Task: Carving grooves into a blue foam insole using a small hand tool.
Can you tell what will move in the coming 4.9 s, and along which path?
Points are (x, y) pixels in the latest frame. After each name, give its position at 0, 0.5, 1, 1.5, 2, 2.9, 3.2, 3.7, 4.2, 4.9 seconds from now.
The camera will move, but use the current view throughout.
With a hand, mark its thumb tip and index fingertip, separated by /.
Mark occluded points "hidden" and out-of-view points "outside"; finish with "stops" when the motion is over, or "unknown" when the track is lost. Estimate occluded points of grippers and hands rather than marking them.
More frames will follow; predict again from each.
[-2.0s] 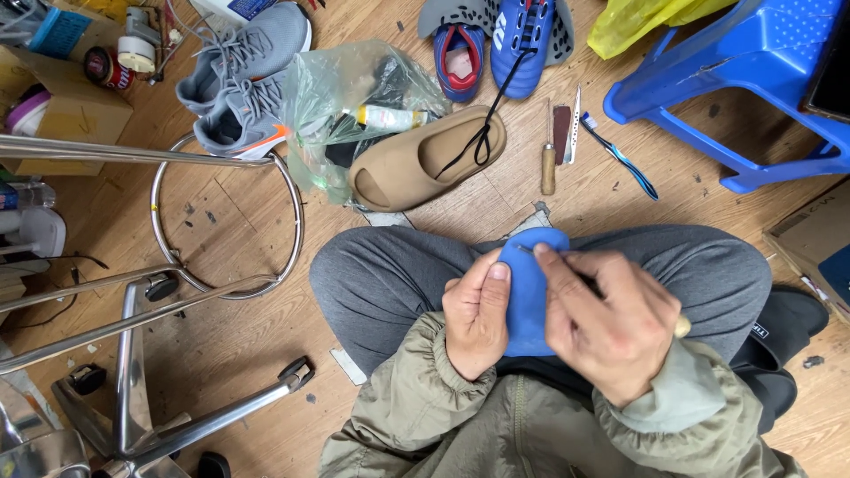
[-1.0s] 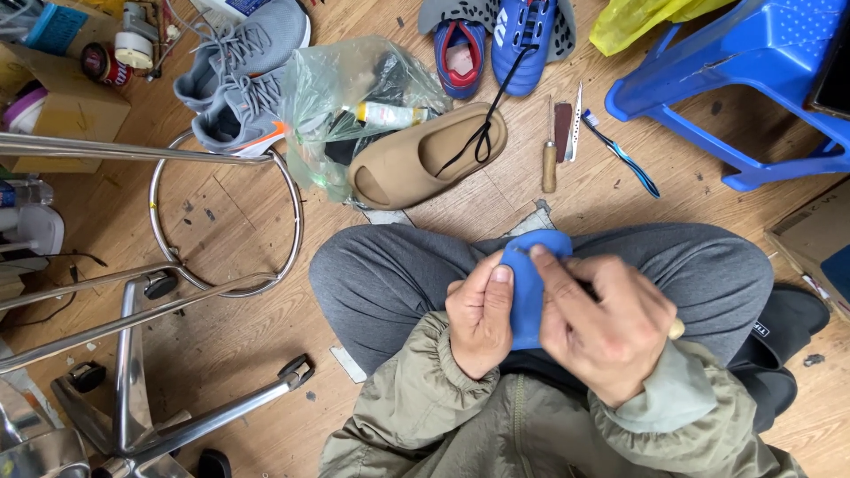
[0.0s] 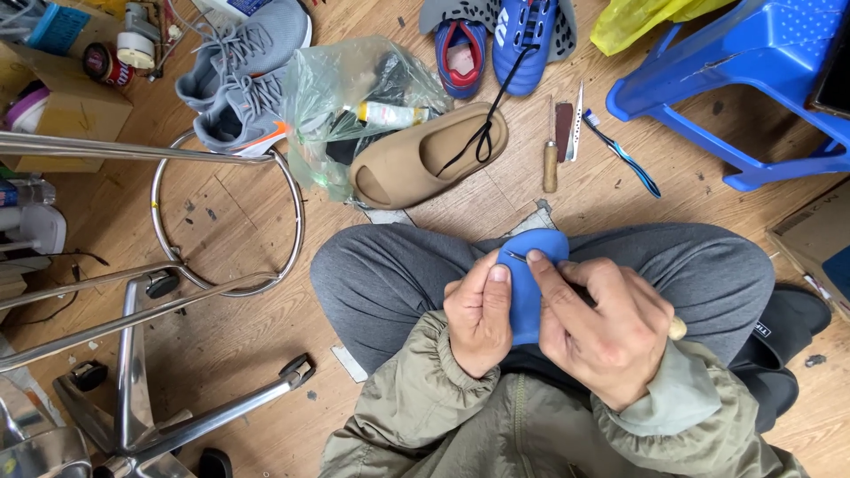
blue foam insole: (526, 288) (527, 281) (527, 281) (526, 284) (532, 290) (526, 307) stops
carving tool with pale wooden handle: (594, 291) (597, 281) (593, 294) (591, 296) (609, 283) (629, 292) (615, 293) (615, 294) (617, 289) (665, 238)
left hand: (502, 269)/(516, 249) (502, 270)/(515, 245) (502, 268)/(513, 245) (502, 266)/(513, 245) (546, 329)/(529, 217) (510, 324)/(549, 243) (509, 325)/(554, 240) (506, 322)/(551, 238) (507, 320)/(551, 238) (504, 312)/(538, 218)
right hand: (555, 284)/(534, 257) (561, 275)/(544, 244) (558, 280)/(534, 260) (556, 283)/(535, 260) (577, 264)/(552, 253) (566, 278)/(559, 248) (553, 288)/(546, 259) (557, 292)/(544, 260) (549, 287)/(550, 254) (642, 211)/(641, 194)

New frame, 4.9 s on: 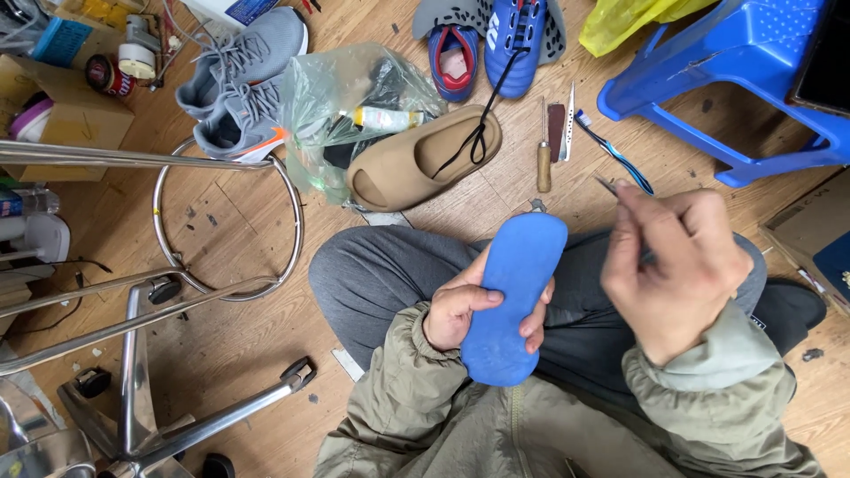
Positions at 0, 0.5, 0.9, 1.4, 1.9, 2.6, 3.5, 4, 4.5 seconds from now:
carving tool with pale wooden handle: (651, 228) (629, 246) (626, 202) (632, 233) (605, 265) (612, 265) (608, 269) (600, 271) (595, 269)
left hand: (497, 305)/(530, 214) (496, 297)/(534, 229) (503, 307)/(530, 222) (495, 299)/(535, 244) (506, 303)/(528, 224) (505, 306)/(521, 218) (514, 319)/(527, 235) (502, 304)/(532, 236) (514, 317)/(532, 233)
right hand: (628, 203)/(627, 187) (602, 228)/(599, 206) (585, 177)/(579, 169) (604, 218)/(609, 203) (538, 248)/(548, 250) (563, 238)/(553, 247) (555, 253)/(545, 248) (548, 259)/(527, 249) (550, 264)/(528, 255)

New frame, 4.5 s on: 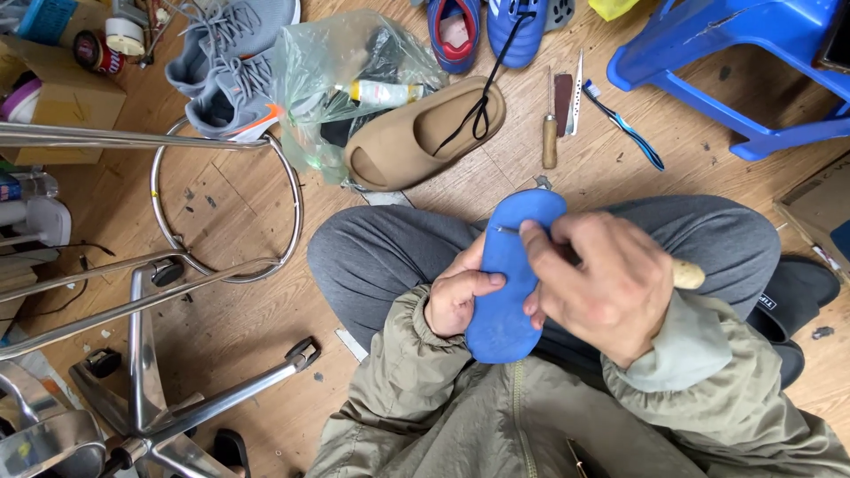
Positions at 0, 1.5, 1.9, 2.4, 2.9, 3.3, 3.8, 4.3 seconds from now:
blue foam insole: (511, 276) (510, 278) (510, 277) (513, 278) (515, 276) (515, 279) (517, 279) (502, 259)
carving tool with pale wooden handle: (598, 252) (598, 251) (595, 242) (599, 242) (605, 245) (620, 239) (639, 239) (640, 252)
left hand: (514, 303)/(533, 215) (497, 285)/(535, 221) (509, 297)/(535, 218) (500, 286)/(539, 228) (513, 292)/(544, 220) (499, 291)/(536, 226) (502, 293)/(541, 229) (485, 256)/(513, 204)
right hand: (550, 247)/(527, 239) (552, 245)/(524, 243) (553, 236)/(525, 232) (556, 238)/(529, 231) (556, 240)/(529, 233) (551, 217)/(549, 221) (572, 198)/(584, 227) (593, 255)/(593, 239)

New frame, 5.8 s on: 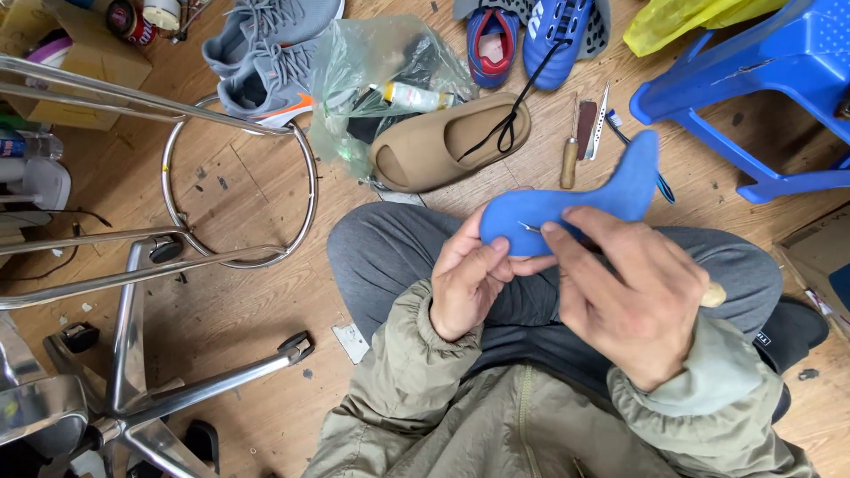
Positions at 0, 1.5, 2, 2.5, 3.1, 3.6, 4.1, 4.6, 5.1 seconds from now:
carving tool with pale wooden handle: (620, 262) (624, 267) (600, 287) (590, 283) (589, 284) (585, 287) (587, 285) (580, 286) (579, 286)
left hand: (504, 244)/(522, 192) (514, 256)/(523, 205) (515, 256)/(517, 197) (518, 263)/(516, 203) (515, 262)/(514, 206) (516, 262)/(516, 205) (516, 264)/(512, 207) stops
right hand: (572, 255)/(551, 229) (558, 250)/(547, 235) (550, 267)/(544, 251) (540, 258)/(536, 247) (542, 258)/(536, 252) (538, 258)/(535, 253) (543, 260)/(538, 254) (536, 261)/(533, 253) (533, 263)/(531, 256)

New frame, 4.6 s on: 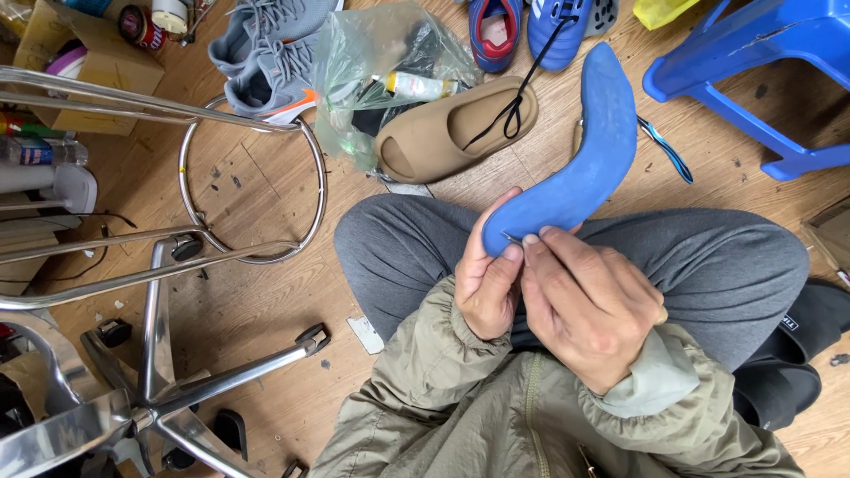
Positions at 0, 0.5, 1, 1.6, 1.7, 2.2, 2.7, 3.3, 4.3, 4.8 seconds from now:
blue foam insole: (587, 181) (584, 181) (582, 180) (580, 177) (579, 177) (576, 177) (575, 179) (579, 181) (511, 178) (524, 215)
carving tool with pale wooden handle: (584, 276) (580, 275) (582, 275) (592, 273) (596, 270) (602, 273) (624, 278) (635, 284) (605, 148) (549, 160)
left hand: (517, 252)/(513, 194) (516, 252)/(510, 197) (517, 254)/(509, 196) (517, 250)/(509, 195) (517, 251)/(509, 196) (512, 251)/(505, 197) (511, 251)/(501, 196) (511, 251)/(501, 194) (471, 185)/(456, 151) (492, 194)/(481, 166)
right hand: (538, 251)/(535, 243) (535, 253)/(532, 246) (537, 254)/(534, 246) (543, 251)/(537, 242) (546, 246)/(540, 237) (549, 246)/(538, 239) (548, 241)/(544, 234) (544, 263)/(532, 242) (594, 147)/(597, 144) (652, 153)/(673, 146)

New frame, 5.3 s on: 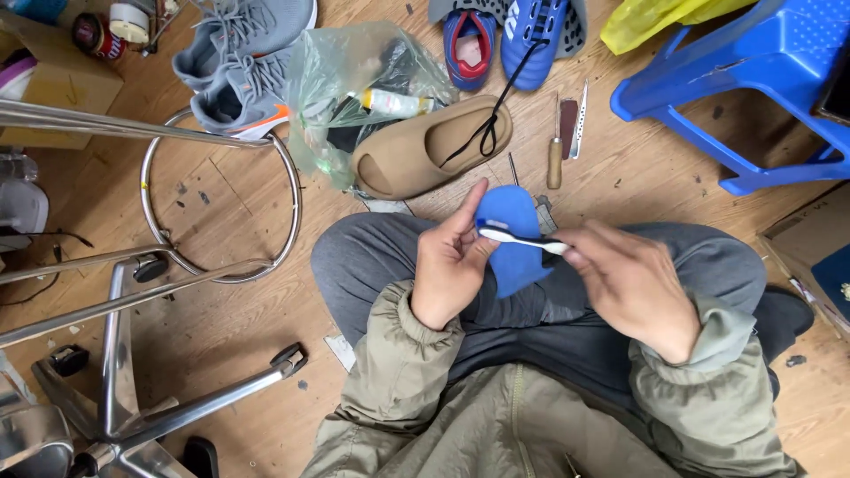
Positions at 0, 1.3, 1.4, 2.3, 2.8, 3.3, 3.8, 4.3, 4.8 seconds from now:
blue foam insole: (513, 247) (491, 281) (487, 278) (479, 278) (490, 264) (495, 264) (493, 273) stops
carving tool with pale wooden handle: (518, 183) (523, 188) (522, 187) (599, 296) (552, 285) (555, 285) (556, 289) (554, 289) (553, 299)
blue toothbrush: (555, 247) (621, 155) stops
left hand: (494, 243)/(485, 183) (468, 234)/(482, 237) (442, 225)/(464, 240) (411, 249)/(494, 217) (431, 254)/(498, 209) (434, 263)/(496, 206) (433, 271)/(496, 217) (439, 274)/(496, 219) (437, 281)/(489, 220)
right hand: (571, 256)/(559, 237) (513, 200)/(532, 187) (516, 196)/(530, 190) (582, 268)/(577, 255) (537, 276)/(528, 250) (528, 281)/(520, 253) (537, 277)/(523, 253) (534, 280)/(518, 252) (521, 284)/(516, 256)

